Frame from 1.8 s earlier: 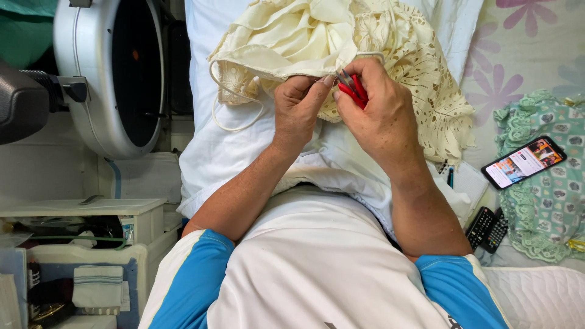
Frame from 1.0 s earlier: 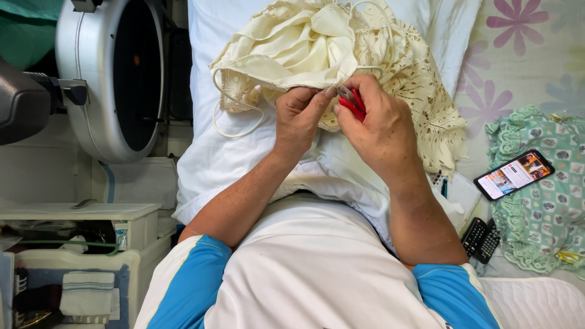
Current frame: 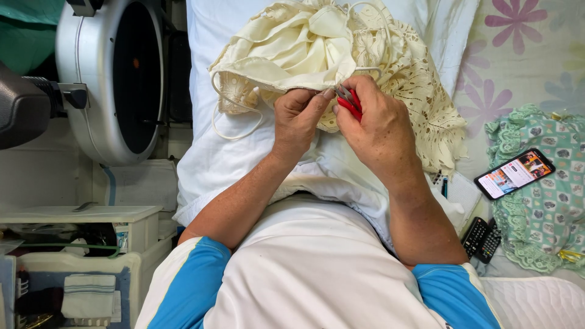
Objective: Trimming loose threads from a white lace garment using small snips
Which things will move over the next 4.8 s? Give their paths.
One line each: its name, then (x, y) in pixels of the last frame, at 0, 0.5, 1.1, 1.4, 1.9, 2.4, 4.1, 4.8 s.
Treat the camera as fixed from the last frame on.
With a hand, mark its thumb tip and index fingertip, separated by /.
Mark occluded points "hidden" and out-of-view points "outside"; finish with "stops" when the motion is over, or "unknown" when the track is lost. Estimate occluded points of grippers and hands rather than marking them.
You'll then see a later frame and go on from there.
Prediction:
cream lace garment: (347, 66) (346, 65) (345, 66) (345, 67) (342, 66) (340, 65) (320, 55) (332, 53)
red thread snips: (348, 101) (350, 102) (371, 109) (361, 107) (354, 112) (356, 118) hidden (414, 72)
left hand: (330, 90)/(331, 92) (328, 91)/(331, 96) (325, 93)/(327, 97) (329, 93)/(330, 99) (332, 91)/(335, 93) (327, 86)/(329, 97) (287, 108)/(288, 105) (288, 89)/(291, 72)
right hand: (340, 105)/(344, 91) (337, 109)/(348, 88) (350, 103)/(356, 96) (345, 93)/(342, 95) (340, 92)/(339, 96) (343, 94)/(343, 99) unknown

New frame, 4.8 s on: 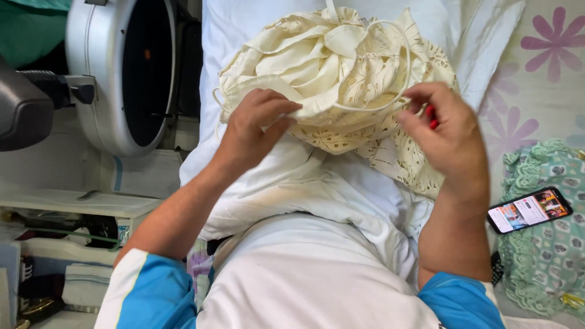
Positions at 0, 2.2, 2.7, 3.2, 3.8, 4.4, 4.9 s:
cream lace garment: (346, 87) hidden (358, 63) (359, 65) (361, 69) (360, 81) (367, 88)
red thread snips: (431, 116) (338, 188) stops
right hand: (401, 113)/(406, 92) (377, 136)/(380, 134) (357, 90)/(365, 93) (393, 91)/(410, 83) (363, 82)/(386, 39) (398, 46)/(400, 48) (397, 39)/(407, 47)

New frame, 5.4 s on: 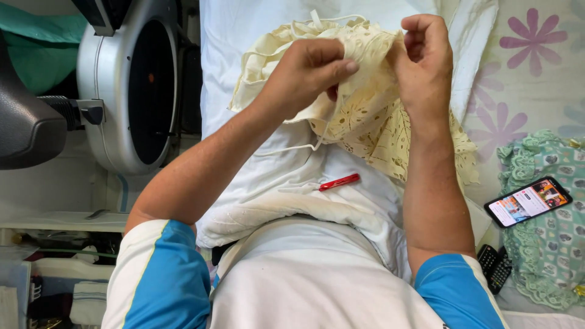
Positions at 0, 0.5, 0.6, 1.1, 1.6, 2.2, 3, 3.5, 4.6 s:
cream lace garment: (361, 91) (359, 93) (363, 96) (353, 67) (372, 75) (377, 66) (367, 78) (363, 93) (345, 106)
left hand: (360, 64)/(327, 80) (354, 62)/(361, 10) (330, 81)/(316, 46) outside outside outside (279, 66)/(275, 54) (284, 93)/(270, 67) (269, 124)/(278, 117)
right hand: (392, 39)/(402, 25) (376, 35)/(380, 40) (372, 29)/(378, 36) (371, 8)/(378, 11) (311, 46)/(296, 32) (349, 71)/(340, 75) (329, 104)/(334, 84) (349, 144)/(343, 151) (293, 136)/(300, 126)

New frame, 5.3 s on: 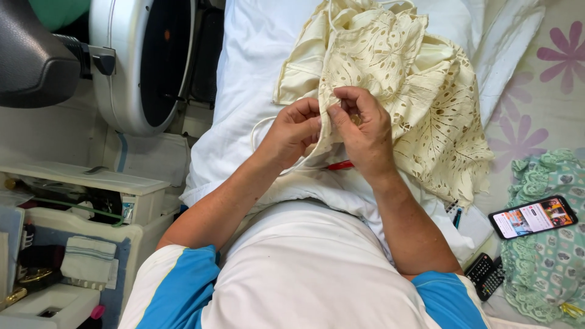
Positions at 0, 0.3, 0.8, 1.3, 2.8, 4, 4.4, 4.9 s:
cream lace garment: (384, 82) (387, 83) (397, 79) (398, 80) (404, 84) (394, 88) stops
left hand: (328, 118)/(330, 109) (341, 114)/(339, 114) (350, 112)/(347, 107) (351, 112)/(348, 113) (344, 104)/(341, 105) (348, 118)/(348, 115) (350, 118)/(350, 120) (354, 118)/(355, 118)
right hand: (332, 106)/(336, 92) (343, 100)/(346, 98) (355, 99)/(362, 84) (357, 95)/(360, 88) (378, 108)/(376, 116) (371, 119)/(369, 122) (380, 114)/(378, 118) (384, 113)/(381, 114)

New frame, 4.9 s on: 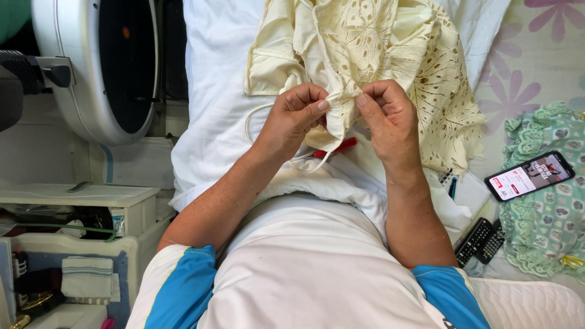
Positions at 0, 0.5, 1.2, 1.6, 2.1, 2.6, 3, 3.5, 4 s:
left hand: (330, 103)/(331, 102) (328, 97)/(327, 95) (318, 98)/(317, 87) (326, 115)/(324, 111) (326, 106)/(321, 106) (330, 89)/(329, 91) (343, 92)/(341, 94) (344, 94)/(344, 95) (337, 91)/(337, 93)
right hand: (360, 93)/(358, 94) (356, 93)/(358, 91) (340, 101)/(342, 97) (346, 97)/(338, 88) (336, 100)/(336, 97) (339, 107)/(338, 100) (350, 94)/(346, 94) (355, 90)/(352, 93) (370, 70)/(366, 71)

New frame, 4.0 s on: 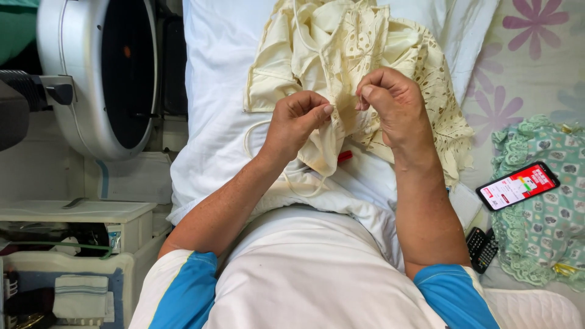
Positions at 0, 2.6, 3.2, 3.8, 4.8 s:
cream lace garment: (358, 73) (375, 78) (392, 84) (369, 81) (379, 73)
red thread snips: (345, 156) (424, 88) (349, 16) (373, 5) (414, 65)
left hand: (333, 107)/(332, 109) outside outside outside outside
right hand: (363, 88)/(360, 89) (412, 100)/(408, 76) (340, 28)/(340, 7) (362, 16)/outside (396, 77)/(400, 56)

